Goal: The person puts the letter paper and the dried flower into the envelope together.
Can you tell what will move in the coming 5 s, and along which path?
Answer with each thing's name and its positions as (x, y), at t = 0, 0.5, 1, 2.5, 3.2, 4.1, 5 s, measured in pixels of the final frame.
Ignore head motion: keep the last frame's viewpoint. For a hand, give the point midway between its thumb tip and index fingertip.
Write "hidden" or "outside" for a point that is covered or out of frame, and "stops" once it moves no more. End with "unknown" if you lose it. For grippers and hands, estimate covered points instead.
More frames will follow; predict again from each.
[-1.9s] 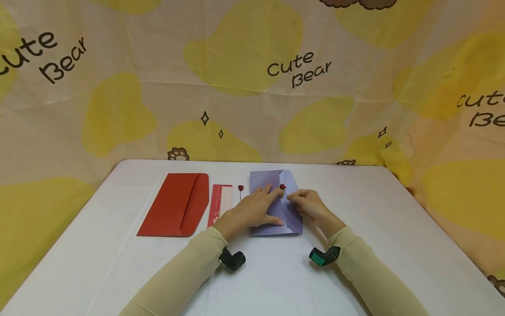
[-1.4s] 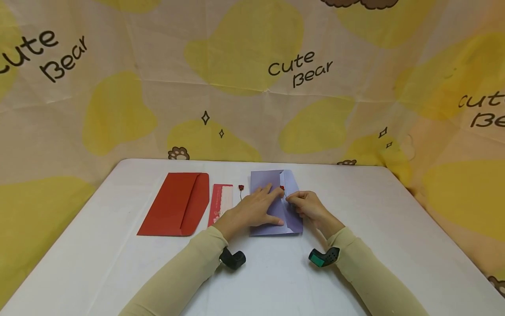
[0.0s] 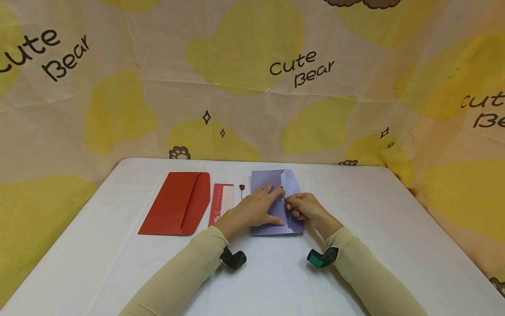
right hand: (283, 203) (282, 202) (279, 202) (292, 191) stops

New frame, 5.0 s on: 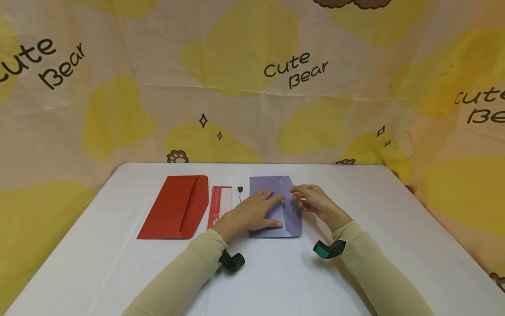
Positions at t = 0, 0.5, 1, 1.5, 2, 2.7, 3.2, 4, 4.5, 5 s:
left hand: (281, 211) (280, 208) (275, 203) (265, 203) (245, 204) (214, 201) (199, 200) (187, 198) (185, 197) (187, 201)
right hand: (289, 191) (288, 191) (284, 191) (278, 195) (269, 200) (257, 204) (246, 207) (226, 209) (208, 206) (199, 203)

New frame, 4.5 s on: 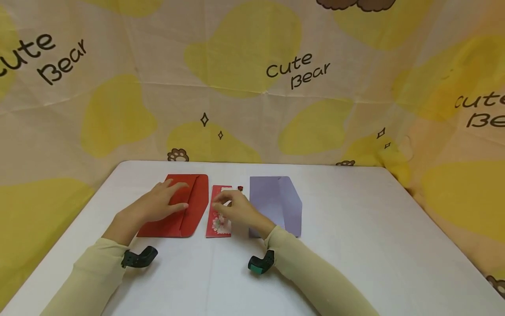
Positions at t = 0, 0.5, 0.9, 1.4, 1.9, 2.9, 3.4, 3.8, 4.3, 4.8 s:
left hand: (185, 197) (187, 201) (190, 206) (189, 207) (184, 200) (180, 203) (181, 203) stops
right hand: (209, 206) (199, 203) (196, 204) (195, 210) (195, 213) (195, 214) (194, 214) (194, 212) (195, 206) (215, 197)

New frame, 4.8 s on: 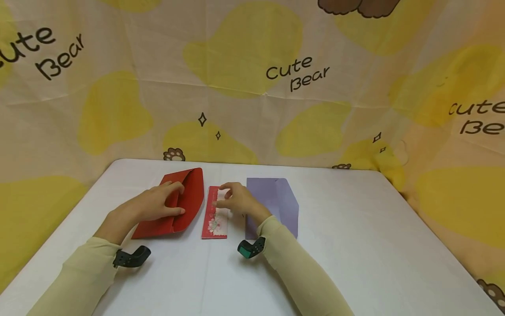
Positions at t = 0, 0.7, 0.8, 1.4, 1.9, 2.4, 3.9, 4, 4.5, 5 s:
pink floral letter paper: (215, 212) (215, 212) (215, 212) (215, 212) (216, 212) (216, 213) (219, 205) (219, 205) (220, 198) (218, 192)
right hand: (212, 198) (210, 213) (211, 217) (214, 226) (215, 226) (217, 227) (220, 207) (221, 206) (222, 198) (221, 193)

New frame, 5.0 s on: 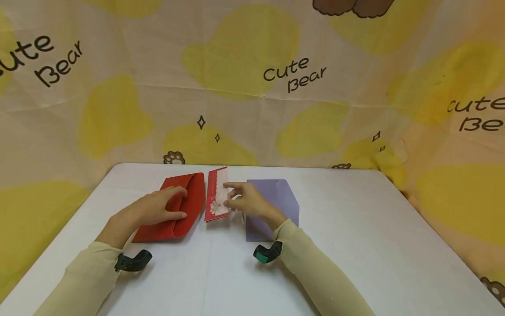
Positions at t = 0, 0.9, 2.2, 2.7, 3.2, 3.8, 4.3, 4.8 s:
pink floral letter paper: (217, 194) (207, 204) (199, 204) (197, 204) (192, 204) (191, 204) (188, 203) (186, 204)
right hand: (220, 195) (209, 203) (200, 207) (198, 208) (192, 208) (190, 209) (186, 210) (184, 212)

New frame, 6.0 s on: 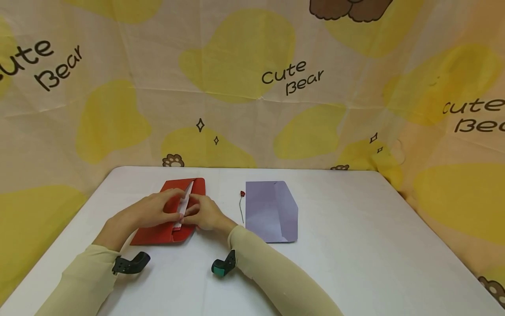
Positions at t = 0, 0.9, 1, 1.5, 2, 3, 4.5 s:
right hand: (181, 208) (175, 211) (175, 213) (177, 211) (182, 209) (203, 202) (237, 205)

